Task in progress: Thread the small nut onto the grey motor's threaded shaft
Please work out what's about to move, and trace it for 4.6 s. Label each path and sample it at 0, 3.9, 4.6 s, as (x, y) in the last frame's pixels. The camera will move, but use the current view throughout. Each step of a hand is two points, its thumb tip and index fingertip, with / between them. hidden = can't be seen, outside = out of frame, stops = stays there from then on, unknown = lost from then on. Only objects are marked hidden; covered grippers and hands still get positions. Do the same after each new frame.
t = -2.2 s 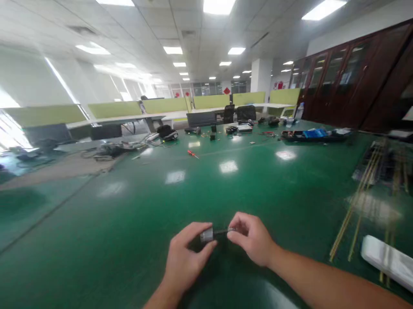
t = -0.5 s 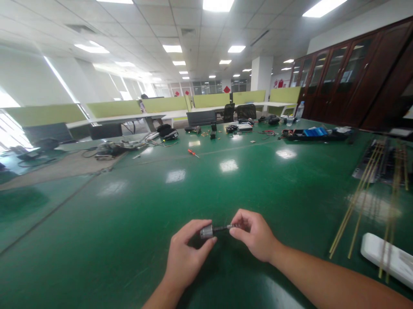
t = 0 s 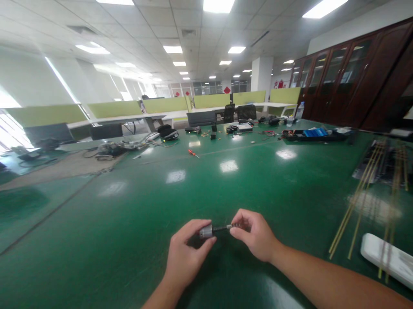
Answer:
grey cylindrical motor with shaft: hidden (174, 261) (214, 241)
left hand: (212, 237)/(212, 226) (182, 275)/(175, 253) (217, 246)/(217, 236)
right hand: (231, 230)/(234, 230) (224, 257)/(220, 234) (232, 248)/(222, 232)

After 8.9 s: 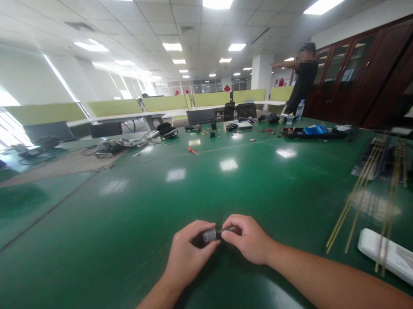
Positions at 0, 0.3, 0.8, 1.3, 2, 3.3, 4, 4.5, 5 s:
grey cylindrical motor with shaft: (210, 235) (210, 235) (209, 235) (208, 235) (208, 233) (206, 231) stops
left hand: (215, 239)/(215, 230) (214, 239)/(215, 229) (214, 240)/(215, 229) (214, 240)/(214, 229) (213, 237)/(213, 227) (211, 236)/(210, 225) stops
right hand: (223, 235)/(224, 237) (224, 235)/(224, 238) (224, 234)/(225, 238) (225, 234)/(226, 237) (226, 233)/(225, 235) (227, 231)/(228, 235) stops

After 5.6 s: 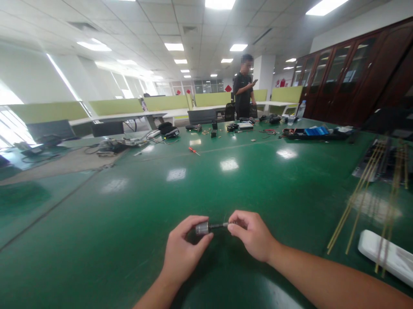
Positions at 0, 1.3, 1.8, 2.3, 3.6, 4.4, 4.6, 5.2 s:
right hand: (229, 227)/(231, 233) (230, 210)/(236, 232) (228, 214)/(236, 233) (222, 226)/(221, 236) (216, 242)/(215, 257) (214, 249)/(216, 260) (217, 246)/(216, 235) (225, 236)/(221, 222)

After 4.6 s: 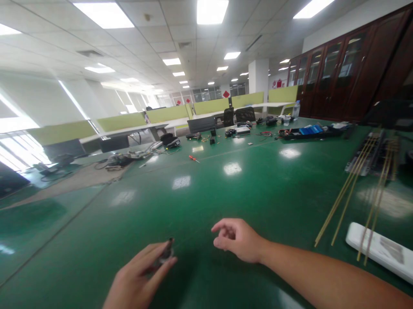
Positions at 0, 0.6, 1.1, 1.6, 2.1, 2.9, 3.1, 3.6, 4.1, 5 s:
right hand: (213, 244)/(213, 235) (222, 236)/(218, 224) (220, 235)/(218, 232) (220, 235)/(219, 232) (220, 235)/(220, 234) stops

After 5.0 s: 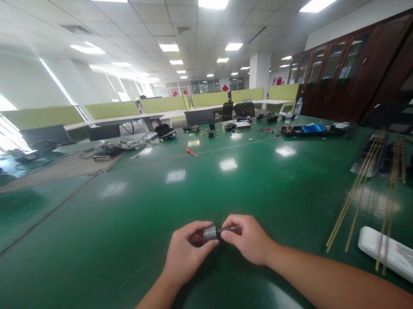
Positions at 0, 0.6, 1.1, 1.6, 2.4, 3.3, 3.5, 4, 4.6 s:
grey cylindrical motor with shaft and red wires: (210, 233) (209, 233) (209, 233) (208, 233) (207, 232) (205, 231) (204, 231) (203, 230) (201, 228)
left hand: (216, 241)/(213, 227) (215, 241)/(212, 227) (215, 240)/(212, 228) (215, 239)/(212, 227) (214, 239)/(210, 226) (212, 237)/(208, 225) (212, 237)/(207, 224) stops

